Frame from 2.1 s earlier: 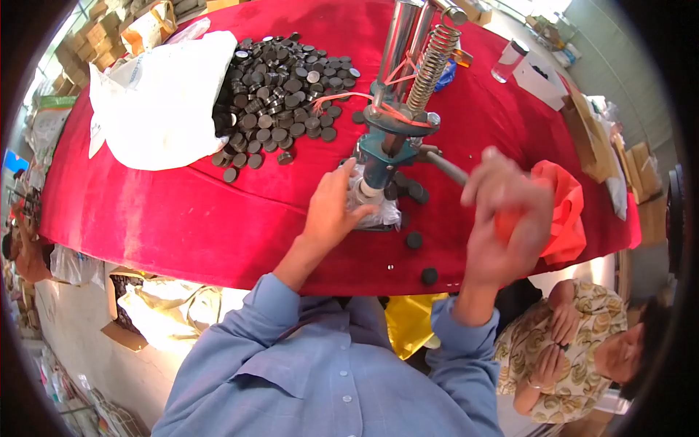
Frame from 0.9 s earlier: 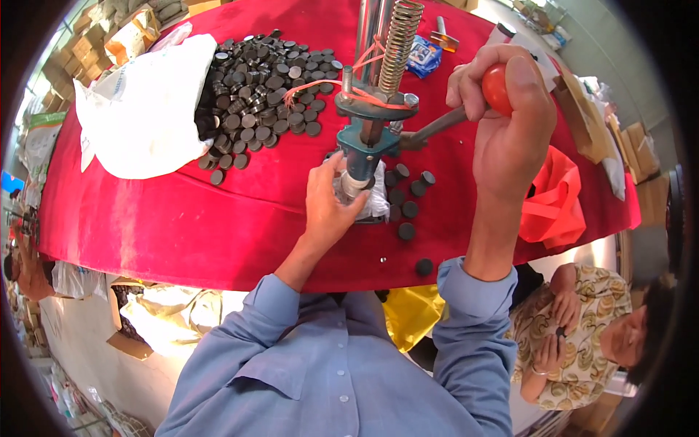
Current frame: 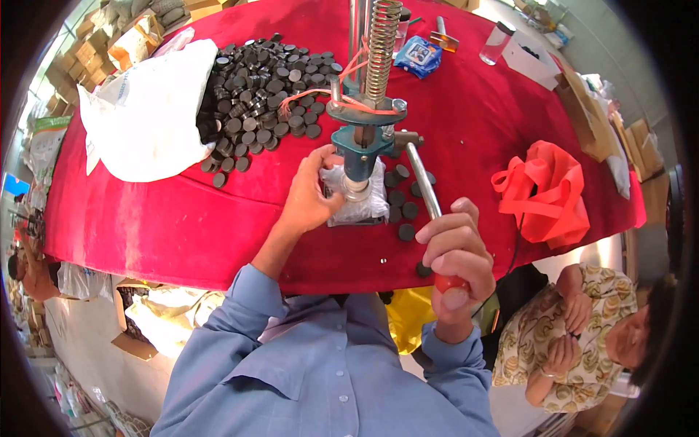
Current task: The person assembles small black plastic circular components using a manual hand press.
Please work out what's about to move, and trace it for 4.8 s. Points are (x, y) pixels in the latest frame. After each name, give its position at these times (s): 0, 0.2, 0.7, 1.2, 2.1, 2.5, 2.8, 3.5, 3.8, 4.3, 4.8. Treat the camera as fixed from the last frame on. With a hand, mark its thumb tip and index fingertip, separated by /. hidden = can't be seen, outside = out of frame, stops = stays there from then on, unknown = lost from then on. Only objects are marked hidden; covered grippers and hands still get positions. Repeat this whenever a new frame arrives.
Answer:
press lever with red knob: (429, 199) (438, 183) (424, 207) (437, 97) (438, 82) stops
black plastic cap: hidden (341, 187) (338, 191) (309, 194) (324, 214) (306, 224) (309, 228) (325, 233) (418, 254) hidden hidden
left hand: (337, 191)/(332, 149) (357, 196)/(338, 153) (355, 198)/(334, 156) (311, 207)/(285, 160) (311, 230)/(278, 178) (290, 242)/(290, 211) (304, 245)/(299, 211) (320, 248)/(314, 220) (356, 278)/(359, 257) (411, 276)/(404, 240) (393, 258)/(387, 229)
right hand: (447, 298)/(437, 261) (479, 257)/(458, 219) (430, 313)/(426, 275) (485, 20)/(447, 36) (323, 227)/(324, 199) (323, 222)/(297, 216) (327, 214)/(293, 225) (330, 241)/(325, 213) (406, 248)/(416, 230) (398, 164)/(398, 142) (423, 204)/(424, 183)

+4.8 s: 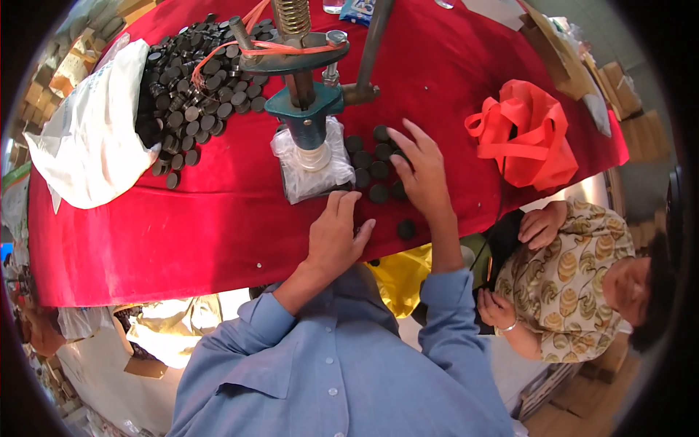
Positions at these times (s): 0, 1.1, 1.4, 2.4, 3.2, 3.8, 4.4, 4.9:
press lever with red knob: (374, 38) (413, 23) (400, 37) (406, 131) (386, 29) (391, 73) (399, 81) (411, 116)
black plastic cap: (171, 180) (250, 163) (301, 153) hidden hidden hidden hidden hidden
black plastic cap: hidden hidden hidden hidden (297, 151) (378, 160) stops
black plastic cap: hidden hidden hidden hidden hidden (281, 170) (306, 157) hidden
left hand: (370, 223)/(358, 194) (270, 167)/(234, 142) (329, 160)/(292, 122) (273, 116)/(268, 102) (315, 156)/(285, 130) (292, 179)/(257, 147) (327, 160)/(291, 128) (302, 177)/(297, 152)
right hand: (392, 160)/(390, 137) outside outside (483, 239)/(439, 198) outside outside (503, 10)/(425, 11) (519, 152)/(458, 143)

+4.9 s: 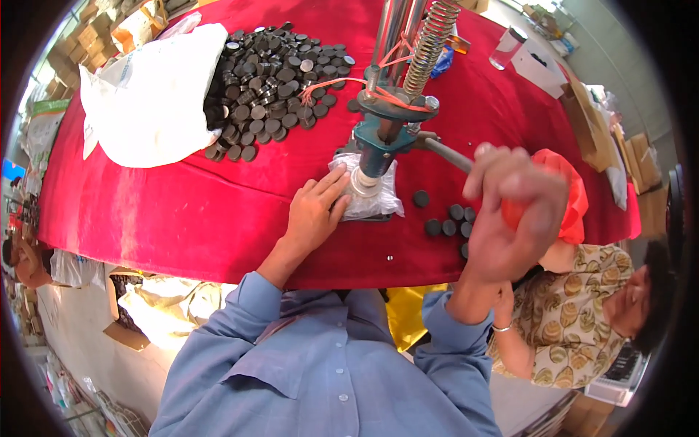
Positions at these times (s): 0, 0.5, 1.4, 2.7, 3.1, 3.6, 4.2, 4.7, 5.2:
press lever with red knob: (461, 162) (447, 189) (462, 93) (464, 113) (447, 183) (458, 132) (464, 148) (451, 185) (459, 86)
black plastic cap: hidden hidden (243, 157) (352, 179) hidden hidden hidden hidden hidden
black plastic cap: hidden hidden hidden hidden hidden (249, 174) (350, 182) hidden hidden
black plastic cap: hidden hidden hidden hidden hidden hidden (254, 144) (300, 159) (345, 174)
left hand: (345, 199)/(348, 175) (281, 166)/(272, 151) (330, 185)/(321, 167) (366, 187)/(344, 153) (293, 166)/(277, 145) (262, 177)/(240, 159) (361, 189)/(341, 151) (251, 174)/(251, 154) (340, 191)/(323, 157)
right hand: (543, 194)/(502, 184) (477, 299)/(464, 260) (510, 22)/(477, 24) (523, 72)/(497, 71) (460, 281)/(456, 263) (509, 130)/(500, 121) (505, 175)/(500, 170) (460, 265)/(467, 251) (496, 6)/(469, 19)

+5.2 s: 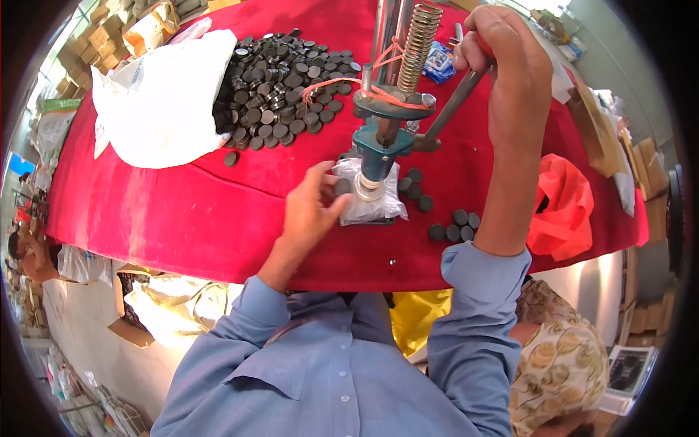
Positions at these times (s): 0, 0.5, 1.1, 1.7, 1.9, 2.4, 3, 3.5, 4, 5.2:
press lever with red knob: (457, 98) (442, 191) (454, 137) (455, 142) (453, 144) (438, 199) (460, 112) (437, 203) (452, 139) (443, 194)
black plastic cap: (230, 158) (230, 158) (231, 166) (361, 187) (355, 185) hidden hidden hidden hidden hidden
black plastic cap: hidden hidden hidden hidden hidden hidden (288, 150) (302, 161) (317, 173) hidden
left hand: (345, 197)/(329, 164) (344, 188)/(328, 157) (239, 164)/(232, 155) (371, 195)/(355, 163) (370, 197)/(351, 162) (284, 145)/(280, 126) (367, 196)/(345, 164) (308, 166)/(300, 151) (323, 181)/(309, 167) (331, 172)/(326, 141)
right hand: (494, 15)/(467, 29) (455, 286)/(458, 269) (509, 106)/(495, 96) (521, 122)/(505, 115) (515, 145)/(504, 133) (446, 304)/(453, 274) (506, 44)/(484, 45) (443, 304)/(445, 281) (504, 111)/(491, 107) (438, 289)/(452, 271)

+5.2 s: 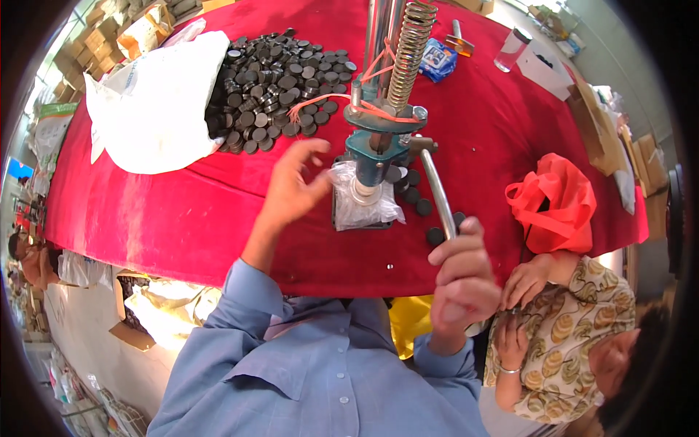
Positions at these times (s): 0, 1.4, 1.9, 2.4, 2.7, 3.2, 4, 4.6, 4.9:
press lever with red knob: (442, 204) (453, 151) (440, 212) (459, 169) (468, 145) (459, 176) (459, 174) (459, 172) (439, 211)
black plastic cap: hidden hidden hidden (319, 171) (346, 187) hidden hidden hidden hidden
black plastic cap: hidden hidden hidden (321, 132) (321, 132) (321, 132) (315, 145) (355, 188) hidden
left hand: (329, 176)/(324, 145) (363, 195)/(356, 178) (316, 145)/(310, 123) (329, 177)/(318, 154) (356, 194)/(346, 176) (368, 201)/(348, 163) (323, 153)/(319, 137) (362, 199)/(349, 159) (325, 162)/(335, 143)
right hand: (435, 301)/(451, 283) (514, 120)/(503, 111) (433, 317)/(445, 294) (492, 176)/(488, 166) (499, 94)/(492, 89) (491, 207)/(490, 201) (497, 202)/(497, 187) (500, 198)/(496, 188) (433, 313)/(442, 295)

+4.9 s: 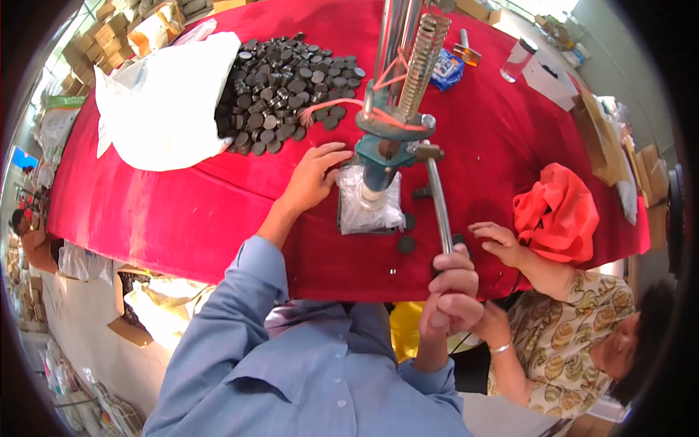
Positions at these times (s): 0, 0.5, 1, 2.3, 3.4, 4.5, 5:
press lever with red knob: (441, 214) (449, 203) (448, 203) (511, 119) stops
white woven sack: (166, 104) (166, 104) (166, 104) (169, 112) (186, 115) (169, 115) (165, 111)
left hand: (331, 166)/(341, 148) (339, 127)/(336, 100) (343, 118)/(340, 102) (158, 161)/(168, 169) (140, 171)/(142, 176) (124, 159)/(131, 160) (185, 219)/(161, 194)
right hand: (434, 314)/(443, 297) (447, 307)/(461, 282) (447, 315)/(462, 296) (532, 27)/(535, 8) (257, 41)/(256, 49) (231, 94)/(246, 87) (340, 37)/(349, 38)

